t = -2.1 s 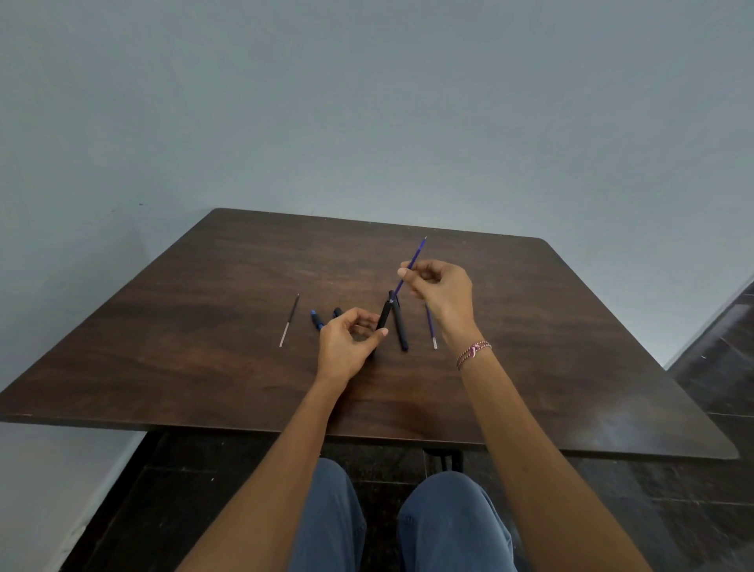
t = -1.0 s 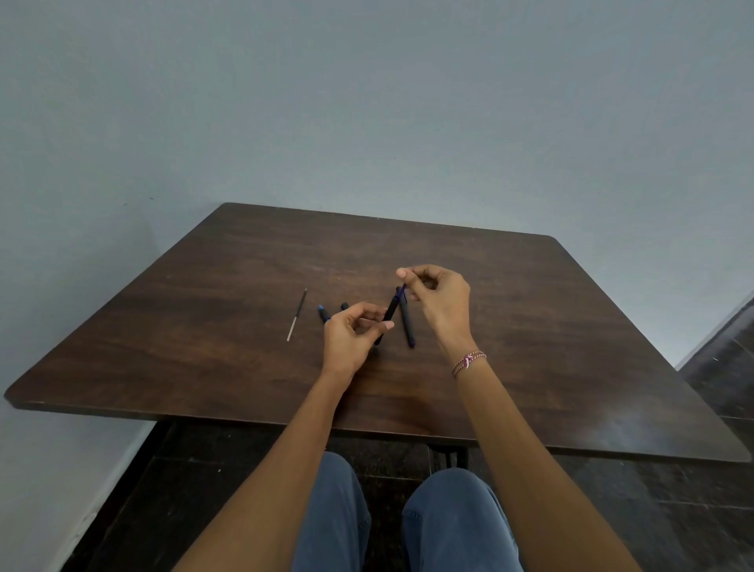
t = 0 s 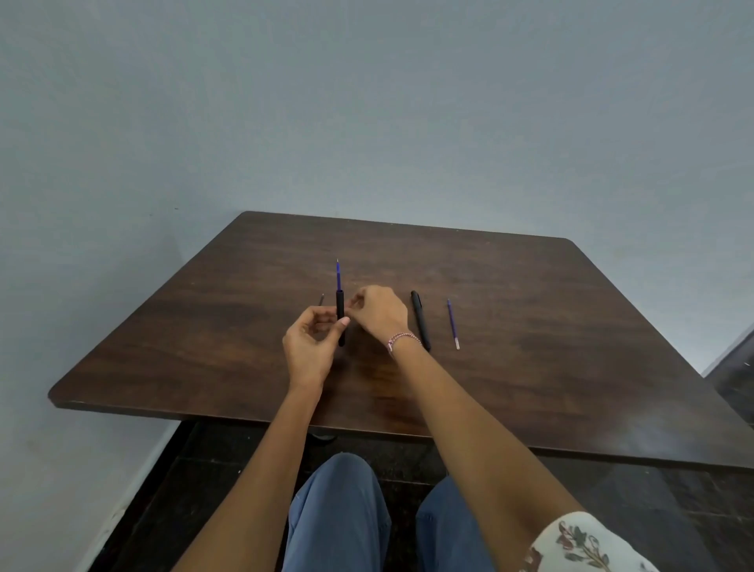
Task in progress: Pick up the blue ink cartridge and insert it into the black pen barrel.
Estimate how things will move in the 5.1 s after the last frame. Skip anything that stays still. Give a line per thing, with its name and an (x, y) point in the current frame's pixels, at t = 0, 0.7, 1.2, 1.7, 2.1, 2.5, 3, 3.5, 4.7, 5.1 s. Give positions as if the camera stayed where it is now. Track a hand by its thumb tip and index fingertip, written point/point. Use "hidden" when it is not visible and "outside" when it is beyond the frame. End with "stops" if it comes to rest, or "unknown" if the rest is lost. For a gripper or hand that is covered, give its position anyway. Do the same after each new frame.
blue ink cartridge: (338, 280) (336, 279) (380, 292) (406, 316) (412, 329) (413, 330) hidden hidden hidden hidden
black pen barrel: (341, 314) (340, 313) (366, 324) (384, 340) (388, 349) (388, 350) (387, 349) (399, 346) stops
blue-tipped pen grip section: hidden (362, 298) (436, 314) (446, 311) (449, 308) (449, 309) (421, 322) (426, 321) (428, 314) (427, 313)
left hand: (347, 322)/(339, 312) (348, 318)/(337, 309) (370, 333)/(365, 322) (382, 354)/(381, 343) (384, 360)/(385, 350) (384, 361)/(385, 350) (384, 360)/(385, 348) (398, 358)/(398, 347) stops
right hand: (347, 308)/(347, 307) (362, 292)/(365, 286) (435, 310)/(444, 296) (449, 309)/(458, 294) (452, 310)/(462, 296) (451, 310)/(462, 296) (421, 322)/(428, 305) (425, 319)/(430, 309) (433, 314)/(422, 306) (433, 316)/(420, 305)

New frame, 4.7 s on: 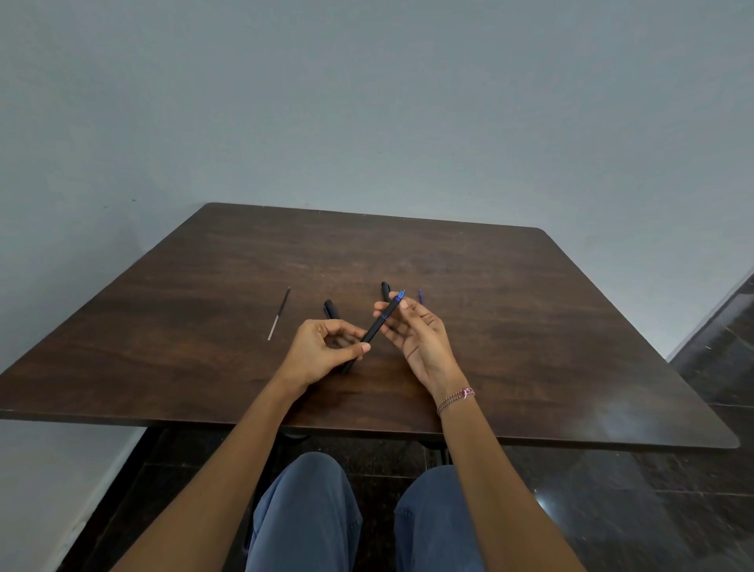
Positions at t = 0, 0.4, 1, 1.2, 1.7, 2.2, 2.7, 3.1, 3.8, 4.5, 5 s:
right hand: (401, 304)/(389, 296) (400, 306)/(387, 295) (390, 318)/(388, 294) (387, 317)/(386, 296) (390, 314)/(387, 299) (396, 309)/(393, 297) (397, 305)/(391, 297) (390, 311)/(384, 294) (389, 309)/(386, 293) (388, 315)/(389, 300) (386, 314)/(385, 302)

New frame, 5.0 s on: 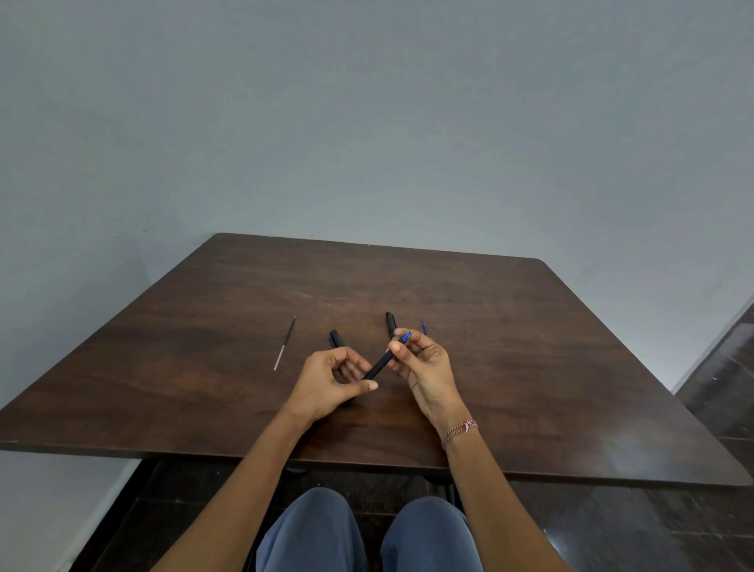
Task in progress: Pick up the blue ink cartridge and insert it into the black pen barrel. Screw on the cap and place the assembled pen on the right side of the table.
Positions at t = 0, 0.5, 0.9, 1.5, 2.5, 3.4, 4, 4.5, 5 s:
black pen barrel: (371, 374) (368, 369) (332, 334) (343, 341) (375, 371) (371, 372) (376, 364) stops
blue-tipped pen grip section: (401, 343) (397, 338) (335, 297) (350, 305) (405, 349) hidden hidden hidden hidden
black pen cap with blue clip: (336, 339) (336, 339) (339, 335) (344, 330) (433, 332) (407, 340) (414, 330) (428, 333) (426, 339)
left hand: (377, 386)/(369, 371) (374, 381)/(366, 367) (342, 346)/(331, 337) (351, 354)/(342, 345) (373, 385)/(369, 373) (374, 386)/(368, 372) (373, 376)/(372, 363) (363, 370)/(366, 355) (365, 377)/(364, 364)
right hand: (392, 345)/(391, 333) (394, 336)/(383, 332) (346, 329)/(345, 320) (351, 337)/(354, 321) (432, 330)/(445, 324) (403, 337)/(415, 333) (396, 343)/(422, 318) (409, 339)/(436, 321) (403, 343)/(434, 326)

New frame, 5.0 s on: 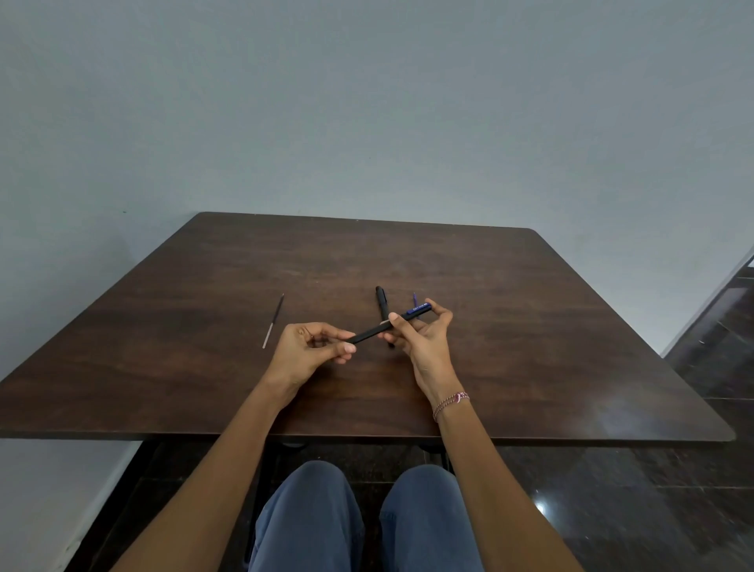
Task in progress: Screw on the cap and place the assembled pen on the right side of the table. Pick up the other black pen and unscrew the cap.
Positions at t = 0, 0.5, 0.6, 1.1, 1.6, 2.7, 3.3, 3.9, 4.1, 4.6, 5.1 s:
black pen barrel: (364, 335) (365, 341) (366, 341) (370, 342) (370, 343) (500, 325) (499, 329) stops
black pen cap with blue clip: (416, 311) (417, 309) (416, 308) (412, 307) (412, 308) (490, 298) (486, 305) (476, 301) stops
black pen barrel: (389, 334) (389, 334) (389, 334) (389, 334) (389, 334) (389, 334) (389, 334) (389, 334) (389, 334) (383, 322) (383, 315)
black pen cap with blue clip: (381, 297) (381, 297) (381, 297) (381, 297) (381, 297) (381, 297) (381, 297) (381, 297) (381, 297) (378, 295) (382, 274)
left hand: (354, 352)/(353, 338) (357, 358)/(357, 344) (359, 360)/(357, 345) (361, 366)/(356, 351) (361, 364)/(359, 351) (518, 352)/(508, 345) (512, 354)/(501, 344) (434, 323)/(417, 309) (412, 339)/(390, 319) (399, 338)/(380, 319) (393, 341)/(378, 324)
right hand: (392, 316)/(424, 299) (392, 316)/(423, 296) (392, 315)/(421, 295) (397, 311)/(417, 294) (400, 311)/(420, 295) (496, 270)/(487, 297) (480, 295)/(479, 292) (457, 264)/(455, 265) (409, 272)/(403, 269) (388, 282)/(372, 280) (380, 286)/(379, 281)

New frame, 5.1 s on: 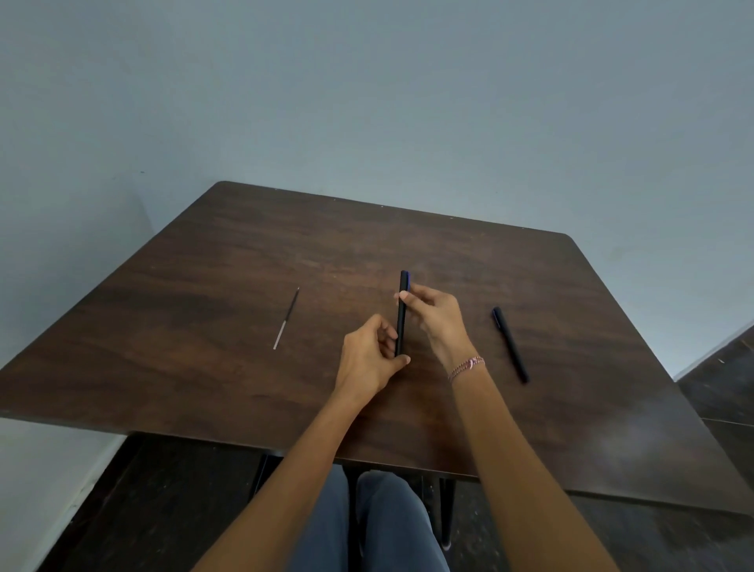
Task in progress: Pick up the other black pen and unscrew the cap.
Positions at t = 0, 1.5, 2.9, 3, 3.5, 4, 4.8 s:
black pen barrel: (401, 328) (384, 356) (377, 356) (372, 363) (377, 371) stops
black pen cap with blue clip: (404, 283) (394, 292) (361, 326) stops
blue-tipped pen grip section: hidden hidden (385, 307) (378, 314) (369, 315) (373, 316) (376, 314)
left hand: (409, 358)/(394, 339) (398, 294)/(405, 295) (351, 299)/(358, 295) (353, 300)/(368, 293) (370, 315)/(377, 306) (363, 304)/(382, 294) (375, 324)/(383, 301)
right hand: (401, 296)/(400, 289) (385, 334)/(373, 344) (378, 333)/(365, 328) (373, 338)/(360, 335) (374, 343)/(361, 350) (372, 343)/(365, 343) (373, 343)/(366, 343)

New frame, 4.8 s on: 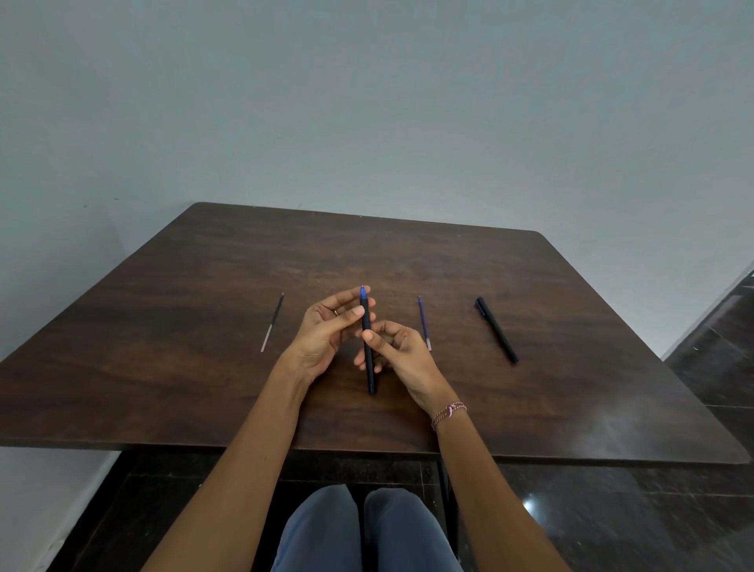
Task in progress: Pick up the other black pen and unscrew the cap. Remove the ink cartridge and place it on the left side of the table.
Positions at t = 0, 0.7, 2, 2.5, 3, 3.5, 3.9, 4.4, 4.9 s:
black pen barrel: (369, 356) (369, 361) (367, 360) (367, 361) (369, 360) (396, 333) (398, 331) (370, 349) (370, 350)
blue-tipped pen grip section: (364, 302) (357, 306) (358, 301) (358, 300) (339, 269) (383, 308) (390, 311) stops
blue ink cartridge: hidden hidden hidden hidden (361, 310) (409, 285) (409, 281) (374, 303) (375, 302)
left hand: (363, 313)/(369, 291) (373, 309)/(363, 301) (365, 306)/(372, 293) (361, 303)/(364, 290) (343, 273)/(336, 266) (380, 306)/(377, 305) (379, 290)/(368, 293) (363, 299)/(366, 304) (371, 310)/(374, 308)
right hand: (362, 332)/(356, 334) (359, 336)/(355, 334) (358, 336)/(356, 318) (358, 337)/(356, 326) (359, 332)/(357, 323) (397, 307)/(396, 297) (395, 307)/(395, 293) (363, 331)/(367, 321) (365, 329)/(366, 328)

